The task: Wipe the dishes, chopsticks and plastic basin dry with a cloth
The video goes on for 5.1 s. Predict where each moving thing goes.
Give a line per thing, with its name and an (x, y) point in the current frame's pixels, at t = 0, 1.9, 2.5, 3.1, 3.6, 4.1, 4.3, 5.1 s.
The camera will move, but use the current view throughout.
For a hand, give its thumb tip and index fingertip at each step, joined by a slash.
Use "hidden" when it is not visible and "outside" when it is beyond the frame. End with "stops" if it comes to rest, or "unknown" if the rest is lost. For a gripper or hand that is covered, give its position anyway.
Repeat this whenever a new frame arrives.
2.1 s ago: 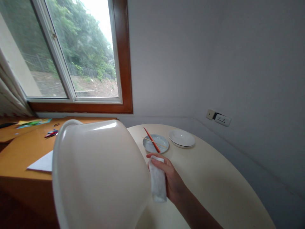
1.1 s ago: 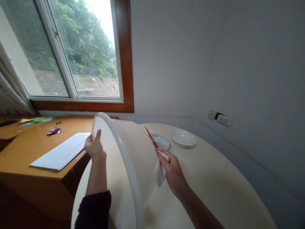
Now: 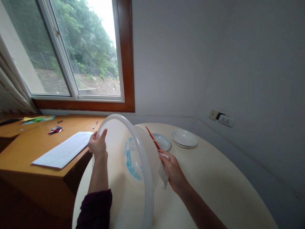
translucent white plastic basin: (127, 170) (128, 168) (129, 168) (130, 167) (117, 148) (114, 145) stops
white wiping cloth: (163, 172) (170, 190) (171, 190) (171, 183) (142, 167) (134, 165) (133, 164) (132, 160)
right hand: (156, 154)/(155, 152) (153, 168)/(164, 178) (155, 163)/(166, 174) (158, 155)/(167, 166) (143, 142)/(144, 151) (136, 142)/(135, 148) stops

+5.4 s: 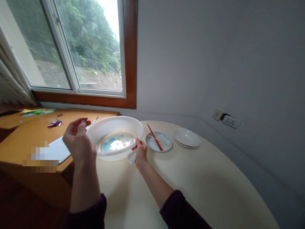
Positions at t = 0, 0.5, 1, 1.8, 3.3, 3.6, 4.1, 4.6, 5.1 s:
white wiping cloth: (132, 156) (148, 170) (169, 166) (170, 164) hidden hidden hidden hidden hidden
bunch of red and wooden chopsticks: (155, 137) (155, 137) (155, 137) (155, 137) (154, 145) stops
pale blue dish: (159, 142) (159, 142) (159, 142) (159, 142) (160, 149) stops
left hand: (85, 122)/(85, 119) (93, 120)/(93, 118) (135, 125)/(136, 124) (160, 156)/(160, 149) (155, 153)/(155, 156) (155, 153)/(156, 156) (157, 154)/(157, 156) (157, 154)/(159, 153) (157, 154)/(159, 153)
right hand: (137, 137)/(137, 144) (144, 149)/(146, 153) (167, 147)/(168, 150) (171, 145)/(171, 149) (165, 151)/(165, 153) (164, 152)/(163, 153) (163, 150)/(163, 152) (167, 150)/(165, 152) (162, 151)/(163, 154)

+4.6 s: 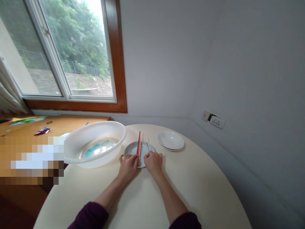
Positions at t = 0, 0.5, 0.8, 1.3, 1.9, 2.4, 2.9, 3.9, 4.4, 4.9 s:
bunch of red and wooden chopsticks: (139, 149) (140, 149) (140, 148) (139, 148) (139, 148) (141, 148) (140, 147) (142, 144) (153, 146) (155, 148)
left hand: (137, 159)/(140, 158) (137, 159)/(140, 158) (137, 159)/(140, 158) (138, 160)/(140, 158) (137, 161)/(141, 159) (136, 161)/(139, 160) (133, 160)/(137, 159) (136, 158)/(139, 158) (143, 164)/(145, 166) (143, 160)/(142, 161)
right hand: (148, 154)/(147, 157) (143, 156)/(144, 159) (144, 155)/(144, 158) (141, 157)/(140, 160) (141, 159)/(138, 161) (139, 160)/(137, 163) (140, 160)/(136, 158) (139, 151)/(137, 158) (146, 146)/(145, 152) (145, 148)/(148, 156)

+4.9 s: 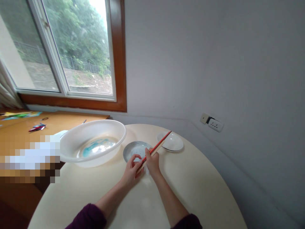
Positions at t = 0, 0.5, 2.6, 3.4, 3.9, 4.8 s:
white wiping cloth: (147, 169) (155, 175) hidden hidden hidden hidden
bunch of red and wooden chopsticks: (155, 148) (162, 158) (163, 161) (168, 170) (169, 172) (169, 174)
left hand: (143, 160)/(142, 161) (150, 167)/(145, 175) unknown
right hand: (146, 148)/(149, 156) (155, 155)/(157, 164) (158, 171)/(151, 163) (155, 178)/(155, 179) (156, 179)/(155, 180) (156, 180)/(155, 182)

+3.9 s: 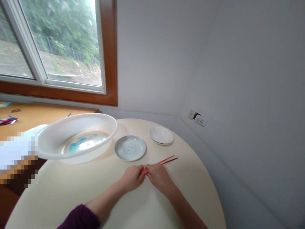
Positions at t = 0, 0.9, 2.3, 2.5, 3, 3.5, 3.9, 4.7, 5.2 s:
white wiping cloth: hidden hidden hidden hidden hidden hidden hidden (174, 168) (167, 167)
bunch of red and wooden chopsticks: (160, 163) (160, 165) (174, 159) stops
left hand: (146, 171)/(144, 176) (146, 172)/(144, 176) (143, 170)/(143, 173) (143, 170)/(143, 173) (143, 170)/(144, 172) (142, 170)/(144, 172) (143, 170)/(145, 172) (126, 156)/(125, 150) (123, 158)/(122, 153)
right hand: (148, 171)/(147, 172) (148, 172)/(147, 173) (168, 161)/(166, 160) (168, 161)/(166, 159) (167, 161)/(166, 158) (167, 159)/(166, 157) (168, 159)/(165, 156) (173, 156)/(170, 149) (169, 160)/(168, 148)

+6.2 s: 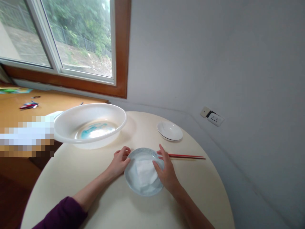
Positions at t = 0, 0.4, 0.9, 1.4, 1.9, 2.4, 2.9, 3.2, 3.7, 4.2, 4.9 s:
white wiping cloth: (146, 172) (145, 172) (145, 173) (145, 173) (146, 175) (140, 175) (136, 171) (137, 167) (148, 155) (157, 163) (138, 179)
right hand: (155, 160)/(160, 145) (157, 165)/(152, 169) (155, 168)/(150, 173) (155, 172)/(151, 178) (156, 170)/(152, 177) (154, 179)/(143, 183) (143, 182)/(135, 176) (133, 185)/(127, 176) (141, 167)/(139, 159) (153, 162)/(155, 167) (137, 182)/(137, 192)

